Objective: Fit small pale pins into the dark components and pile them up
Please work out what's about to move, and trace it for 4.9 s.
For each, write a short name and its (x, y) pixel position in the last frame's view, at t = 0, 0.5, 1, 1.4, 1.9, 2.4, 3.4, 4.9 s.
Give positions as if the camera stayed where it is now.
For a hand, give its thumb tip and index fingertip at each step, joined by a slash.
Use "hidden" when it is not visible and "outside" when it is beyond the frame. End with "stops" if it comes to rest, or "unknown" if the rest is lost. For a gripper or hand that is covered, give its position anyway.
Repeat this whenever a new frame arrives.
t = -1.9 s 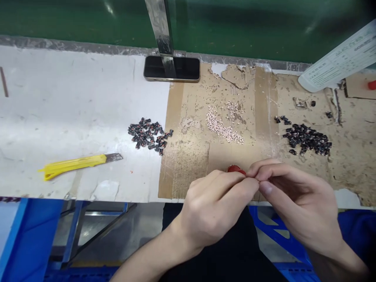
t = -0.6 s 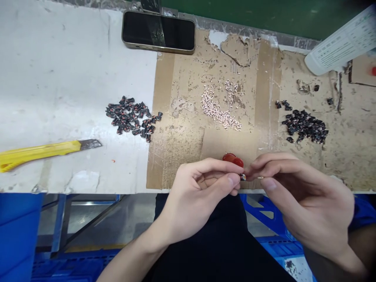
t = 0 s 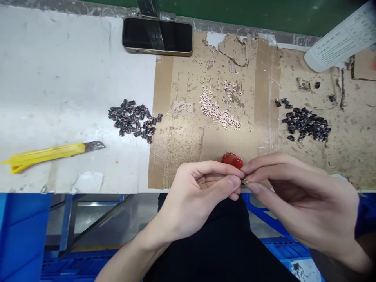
small dark component: (244, 183) (250, 174) (284, 147) (302, 131) hidden hidden hidden hidden
small dark component: hidden hidden hidden (152, 132) (151, 140) (156, 143) hidden (241, 166)
small pale pin: hidden hidden hidden hidden hidden (226, 114) (259, 156) (262, 170)
left hand: (253, 183)/(253, 178) (265, 179)/(238, 170) (184, 149)/(182, 143) (149, 139)/(152, 135) (145, 146)/(153, 143) (150, 143)/(158, 140) (253, 157)/(258, 161) (243, 169)/(236, 165)
right hand: (246, 183)/(249, 186) (251, 184)/(252, 179) (286, 151)/(294, 143) (309, 131)/(309, 126) (235, 118)/(228, 122) (232, 117)/(225, 119) (257, 156)/(260, 153) (259, 169)/(260, 172)

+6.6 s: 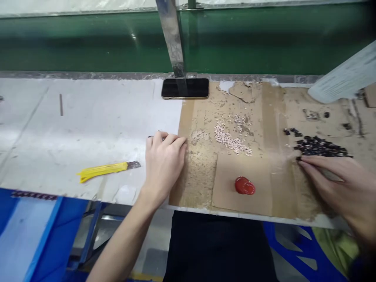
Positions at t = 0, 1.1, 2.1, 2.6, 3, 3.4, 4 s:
small dark component: hidden (212, 154) hidden hidden (219, 182) (245, 194) (252, 202)
small pale pin: hidden (243, 139) (259, 168) (268, 200) (253, 193) (268, 196) (255, 201)
left hand: (184, 143)/(187, 142) (218, 156)/(216, 148) (259, 166)/(262, 177) (244, 194)/(235, 191) (221, 184)/(221, 181) (244, 197)/(245, 193) (249, 202)/(249, 199)
right hand: (304, 161)/(307, 160) (246, 140)/(243, 139) (260, 169)/(260, 165) (271, 199)/(269, 201) (258, 197)/(255, 195) (268, 197)/(266, 198) (257, 203)/(258, 204)

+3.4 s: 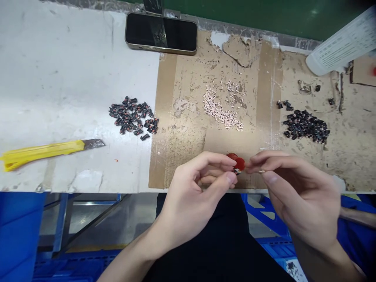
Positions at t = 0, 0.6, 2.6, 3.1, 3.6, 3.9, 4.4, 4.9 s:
small dark component: (237, 171) (245, 179) hidden hidden hidden hidden hidden hidden
small pale pin: (261, 172) (248, 178) hidden hidden hidden hidden hidden hidden
small pale pin: hidden hidden hidden hidden (335, 156) (323, 158) (296, 161) (280, 172)
left hand: (235, 174)/(238, 169) (240, 180)/(242, 177) unknown
right hand: (259, 172)/(260, 174) (249, 180)/(252, 181) (230, 116)/(217, 118) (243, 110)/(237, 112) (329, 154)/(332, 146) (326, 156)/(323, 144) (283, 162)/(299, 151) (274, 171)/(282, 171)

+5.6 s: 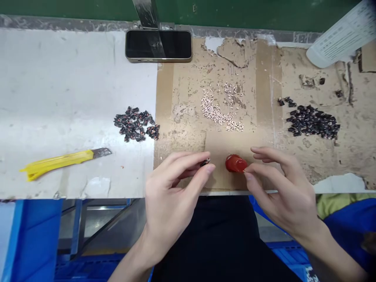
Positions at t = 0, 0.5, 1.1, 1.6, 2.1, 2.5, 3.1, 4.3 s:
small dark component: (206, 162) (250, 176) (265, 184) (275, 182) (263, 179) (308, 131) hidden hidden
small pale pin: (244, 172) (273, 177) (268, 184) (279, 181) hidden hidden hidden hidden
left hand: (209, 167)/(211, 156) (245, 176)/(260, 174) (258, 180)/(263, 178) (270, 179)/(266, 178) (256, 173)/(242, 164) (144, 149)/(149, 135) (149, 140)/(150, 139) (290, 157)/(307, 154)
right hand: (249, 173)/(247, 169) (270, 175)/(271, 179) (266, 184)/(270, 187) (267, 185)/(284, 178) (272, 183)/(276, 185) (319, 136)/(309, 135) (232, 120)/(224, 126) (300, 156)/(299, 141)

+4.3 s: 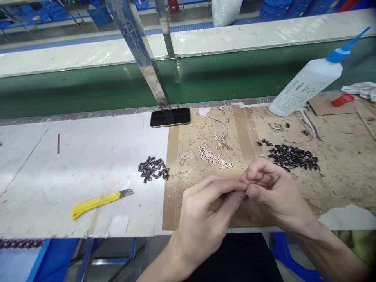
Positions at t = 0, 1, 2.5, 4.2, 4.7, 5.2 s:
small pale pin: hidden (240, 201) (249, 210) hidden hidden hidden
small dark component: hidden hidden hidden hidden (136, 187) (200, 183)
left hand: (242, 192)/(249, 190) (237, 202)/(244, 204) (239, 209)/(242, 207) (145, 183)/(146, 175) (141, 186)/(140, 176) (203, 184)/(205, 178)
right hand: (245, 191)/(248, 181) (239, 203)/(237, 202) (249, 210)/(248, 212) unknown

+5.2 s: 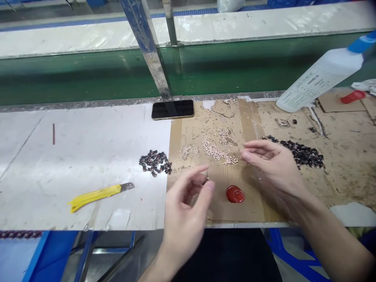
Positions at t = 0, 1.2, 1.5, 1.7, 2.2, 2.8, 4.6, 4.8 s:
small dark component: (207, 179) hidden hidden hidden (209, 189) (256, 207) hidden (283, 153)
small pale pin: (241, 152) (256, 194) (252, 203) (247, 202) (240, 201) (265, 208) hidden hidden
left hand: (210, 180)/(213, 173) (247, 195)/(253, 198) (240, 203)/(247, 203) (217, 197)/(219, 192) (206, 193)/(213, 186) (255, 205)/(258, 205) (169, 172)/(173, 165) (168, 172)/(173, 168)
right hand: (239, 155)/(239, 149) (254, 193)/(255, 196) (255, 202)/(257, 207) (254, 202)/(250, 204) (247, 201)/(243, 201) (263, 206)/(266, 213) unknown

